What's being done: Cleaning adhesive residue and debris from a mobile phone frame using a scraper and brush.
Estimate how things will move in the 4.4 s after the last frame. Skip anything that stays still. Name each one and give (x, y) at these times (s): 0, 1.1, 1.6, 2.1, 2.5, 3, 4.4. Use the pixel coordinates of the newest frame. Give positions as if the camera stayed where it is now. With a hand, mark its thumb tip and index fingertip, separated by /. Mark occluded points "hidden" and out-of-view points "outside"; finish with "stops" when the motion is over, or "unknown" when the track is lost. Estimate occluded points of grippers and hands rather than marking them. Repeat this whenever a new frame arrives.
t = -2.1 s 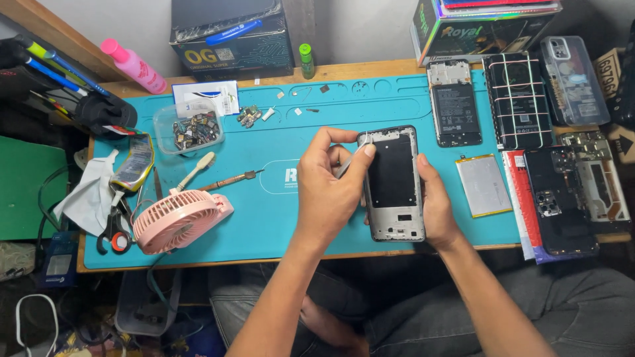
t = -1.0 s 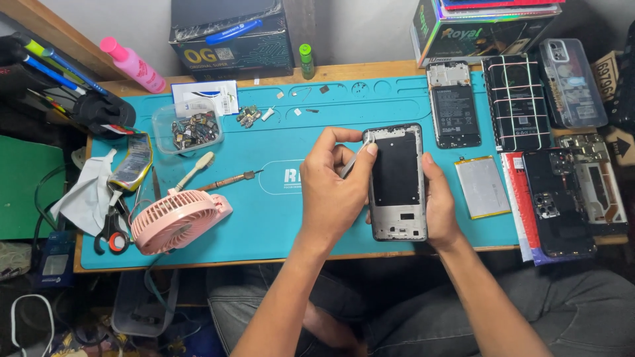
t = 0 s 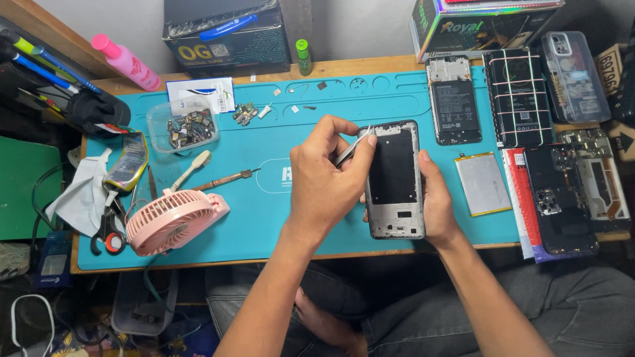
curved metal tweezers: (349, 151) (341, 147) (337, 146) (329, 141) (327, 143) (328, 143) (323, 172)
left hand: (366, 140)/(360, 134) (358, 146)/(360, 136) (356, 146)/(357, 138) (347, 146)/(358, 142) (348, 147)/(356, 142) (349, 145)/(356, 141) (346, 157)/(341, 154)
right hand: (424, 153)/(373, 155) (421, 158)/(371, 161) (418, 157)/(368, 164) stops

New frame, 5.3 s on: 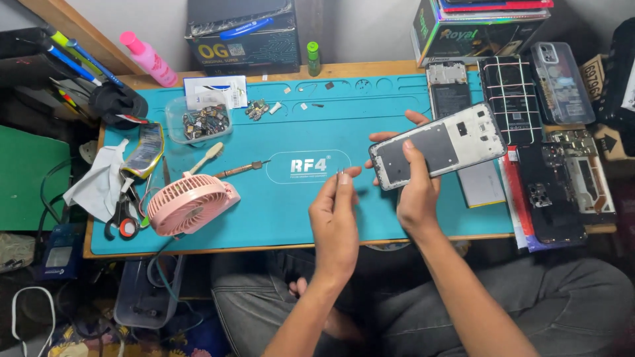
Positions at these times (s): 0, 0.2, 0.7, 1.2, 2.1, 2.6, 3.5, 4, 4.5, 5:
curved metal tweezers: (335, 193) (341, 186) (345, 185) (343, 183) (346, 183) (344, 180) stops
left hand: (347, 177)/(362, 171) (350, 175)/(364, 165) (359, 173)/(364, 162) (357, 170)/(363, 160) (359, 171)/(364, 161) (358, 168)/(363, 160) (357, 168)/(365, 166) (357, 170)/(364, 164) (355, 168)/(364, 164) (354, 174)/(362, 160)
right hand: (409, 140)/(411, 113) (407, 143)/(411, 116) (402, 144)/(412, 112) (401, 144)/(411, 112) (398, 145)/(405, 119) stops

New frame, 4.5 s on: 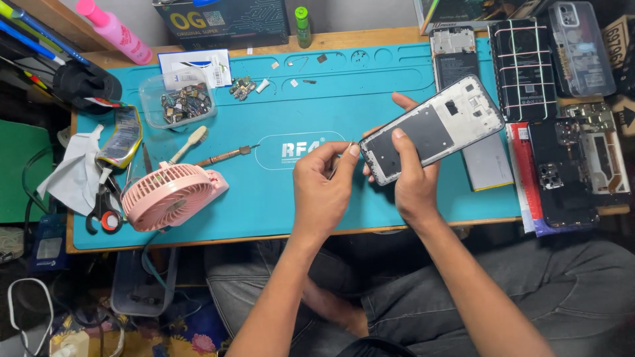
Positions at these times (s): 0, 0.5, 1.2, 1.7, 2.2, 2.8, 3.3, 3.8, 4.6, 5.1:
silver and black phone frame: (432, 130) (433, 131) (434, 130) (437, 127) (436, 129) (432, 132) (438, 129) (455, 132) (452, 131) (450, 132)
curved metal tweezers: (336, 164) (336, 166) (321, 161) (291, 153) (291, 153) (291, 153) (291, 153) (309, 144) (357, 171) (357, 173)
left hand: (352, 152)/(361, 147) (351, 158)/(360, 143) (328, 160)/(335, 158) (423, 339)/(448, 308) (617, 322)/(631, 277) outside/(512, 350) (335, 234)/(346, 205) (315, 143)/(317, 140) (371, 165)/(374, 151) (369, 168)/(373, 152)
right hand: (399, 130)/(398, 99) (400, 130)/(402, 98) (425, 122)/(397, 97) (425, 122)/(403, 91) (422, 127)/(402, 94) (419, 130)/(400, 95) (438, 129)/(401, 96) (452, 124)/(411, 122) (423, 129)/(412, 117) (420, 130)/(411, 119)

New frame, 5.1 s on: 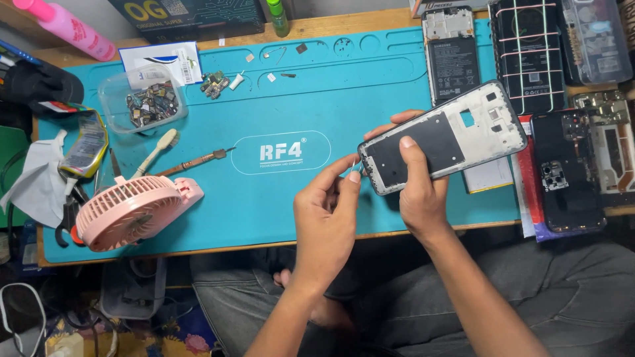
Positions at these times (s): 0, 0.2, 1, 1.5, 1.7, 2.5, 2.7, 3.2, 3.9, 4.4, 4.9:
silver and black phone frame: (443, 138) (443, 139) (422, 129) (426, 129) (427, 129) (393, 114) (397, 116) (393, 133) (391, 133) (390, 139) (389, 141)
curved metal tweezers: (340, 183) (342, 185) (343, 208) (340, 206) (339, 203) (331, 172) (335, 173) (337, 140) (336, 135) (334, 108) (329, 106)
left hand: (354, 177)/(358, 159) (350, 173)/(357, 157) (356, 194)/(362, 195) (353, 191)/(359, 193) (350, 190)/(358, 193) (341, 165)/(347, 170) (343, 160)/(348, 167) (347, 129)/(352, 138) (343, 115)/(349, 124) (346, 91)/(355, 83) (345, 94)/(349, 99)
right hand: (409, 136)/(400, 122) (414, 137)/(399, 119) (463, 124)/(419, 79) (465, 134)/(423, 81) (466, 133)/(432, 82) (436, 96)/(380, 71) (436, 96)/(377, 73) (431, 113)/(398, 91) (429, 107)/(390, 94) (429, 113)/(371, 107) (424, 113)/(365, 120)

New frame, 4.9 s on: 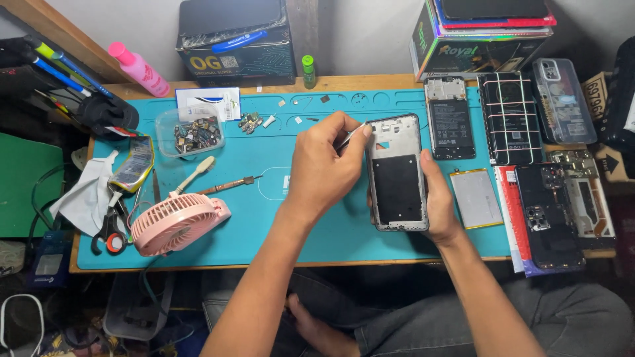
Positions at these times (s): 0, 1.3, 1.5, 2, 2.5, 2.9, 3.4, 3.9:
silver and black phone frame: (397, 173) (400, 168) (411, 165) (413, 157) (407, 155) (410, 159) (439, 161) (425, 156)
curved metal tweezers: (348, 140) (354, 203) (321, 197) (292, 201) stops
white and green toothbrush: (187, 182) (187, 182) (187, 182) (187, 182) (181, 183) (111, 166) (343, 217) (366, 229)
left hand: (364, 131)/(366, 135) (362, 190)/(361, 176) (327, 194)/(330, 194) (210, 229)/(203, 225) (167, 197)/(168, 185) (107, 183)/(102, 172) (344, 250)/(348, 226) (359, 251)/(370, 227)
right hand: (427, 151)/(376, 154) (435, 148)/(393, 146) (453, 147)/(390, 155) (446, 143)/(396, 131) (438, 143)/(391, 130) (447, 147)/(394, 135) (476, 162)/(420, 125) (461, 140)/(410, 132)

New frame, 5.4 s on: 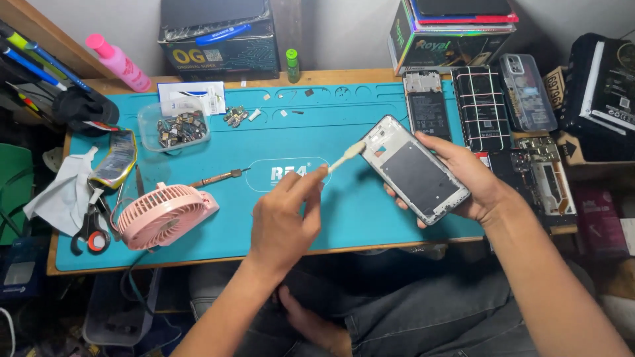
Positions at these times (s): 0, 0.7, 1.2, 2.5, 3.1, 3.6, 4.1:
silver and black phone frame: (414, 170) (390, 197) (409, 189) (383, 188) (404, 145) (381, 182) (401, 173)
white and green toothbrush: (323, 173) (337, 174) (339, 190) (362, 185) (382, 208) (331, 164) (270, 175)
left hand: (318, 193)/(333, 177) (329, 191)/(340, 171) (317, 200)/(333, 180) (343, 194)/(359, 177) (372, 222)/(377, 201) (329, 193)/(339, 170) (263, 204)/(266, 174)
right hand: (416, 128)/(388, 167) (401, 150)/(371, 186) (422, 145)/(390, 180) (397, 149)/(367, 188) (432, 126)/(382, 125) (397, 145)/(360, 176) (427, 140)/(384, 156)

